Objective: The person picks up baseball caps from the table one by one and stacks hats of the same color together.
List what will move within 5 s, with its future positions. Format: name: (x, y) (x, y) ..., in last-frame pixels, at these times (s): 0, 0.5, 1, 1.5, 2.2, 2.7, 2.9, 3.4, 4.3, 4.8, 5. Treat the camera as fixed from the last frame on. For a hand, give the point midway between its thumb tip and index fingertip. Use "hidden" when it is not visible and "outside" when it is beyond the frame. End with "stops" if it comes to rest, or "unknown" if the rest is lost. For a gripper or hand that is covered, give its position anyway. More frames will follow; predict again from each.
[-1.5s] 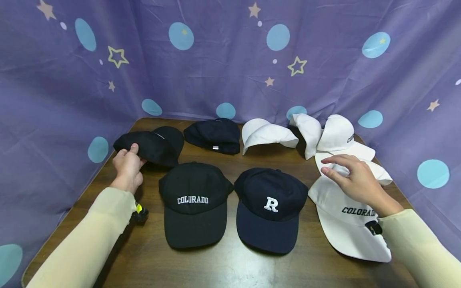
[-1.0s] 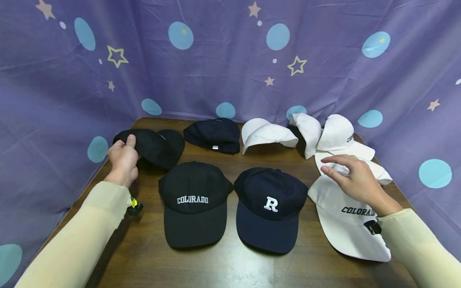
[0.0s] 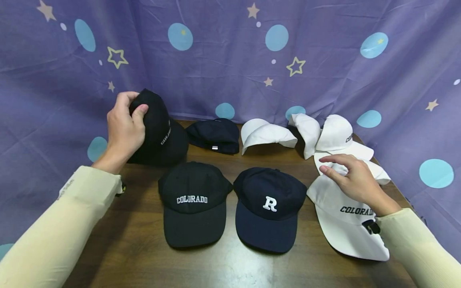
black COLORADO cap: (157, 131) (162, 118) (180, 132) (185, 163) (193, 193) (192, 198) (191, 197) (184, 193) stops
left hand: (137, 99) (142, 80) (166, 87) (186, 116) (197, 151) (193, 159) (193, 159) (188, 155) (186, 145) (202, 132) (208, 127)
right hand: (315, 164) (314, 164) (313, 163) (309, 164) (305, 165) (303, 166) (304, 166) (303, 167) (300, 166) (301, 163) (301, 162)

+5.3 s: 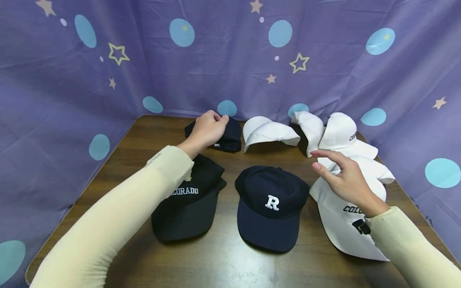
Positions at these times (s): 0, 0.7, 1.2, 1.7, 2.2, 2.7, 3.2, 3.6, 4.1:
navy cap with R logo: (230, 136) (230, 136) (220, 130) (217, 131) (225, 134) (227, 129) (233, 122) (237, 123) (251, 147)
left hand: (219, 119) (218, 125) (206, 130) (206, 127) (204, 117) (212, 103) (220, 91) (228, 86) (257, 104)
right hand: (307, 159) (304, 156) (304, 158) (302, 159) (304, 160) (305, 162) (309, 161) (313, 160) (321, 157)

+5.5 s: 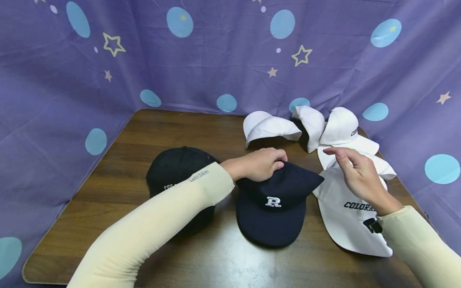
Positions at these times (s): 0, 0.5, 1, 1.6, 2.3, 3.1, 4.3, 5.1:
navy cap with R logo: (273, 199) (268, 197) (264, 187) stops
white COLORADO cap: (380, 166) (380, 166) (380, 166) (380, 166) (380, 166) (380, 166) hidden (348, 151)
left hand: (280, 164) (269, 163) (263, 157) (265, 153) (258, 145) (231, 139) (209, 141) (207, 140)
right hand: (326, 151) (325, 151) (323, 152) (322, 153) (323, 152) (345, 149) unknown

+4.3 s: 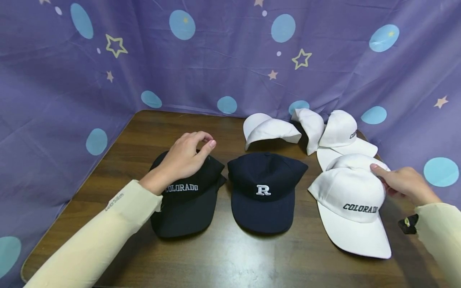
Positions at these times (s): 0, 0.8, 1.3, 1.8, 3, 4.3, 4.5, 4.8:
white COLORADO cap: hidden (347, 153) hidden hidden (361, 161) (377, 207) (378, 212) (362, 209)
left hand: (210, 142) (208, 141) (205, 139) (202, 137) (199, 135) stops

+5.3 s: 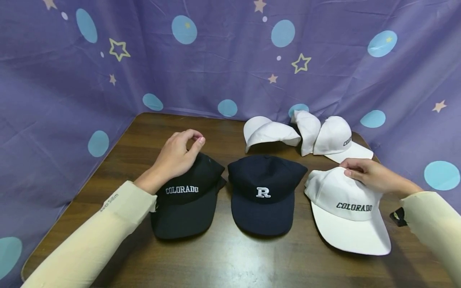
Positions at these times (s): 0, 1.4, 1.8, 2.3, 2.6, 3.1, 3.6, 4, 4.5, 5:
white COLORADO cap: (351, 207) (341, 197) (322, 202) stops
left hand: (198, 139) (195, 140) (193, 143) (193, 144) (192, 143) (191, 143) (190, 142) stops
right hand: (336, 172) (330, 157) (324, 145) (300, 129) (290, 129) (280, 140) (277, 141) (276, 136) (276, 126) (280, 107)

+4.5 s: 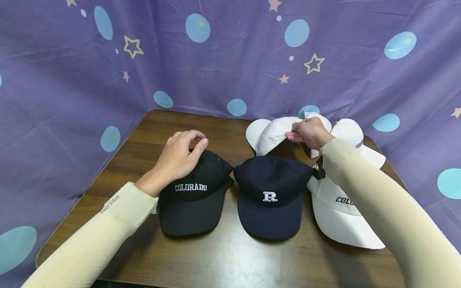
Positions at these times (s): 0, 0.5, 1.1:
white COLORADO cap: (274, 134) (287, 125) (303, 116)
right hand: (287, 127) (293, 108) (317, 93)

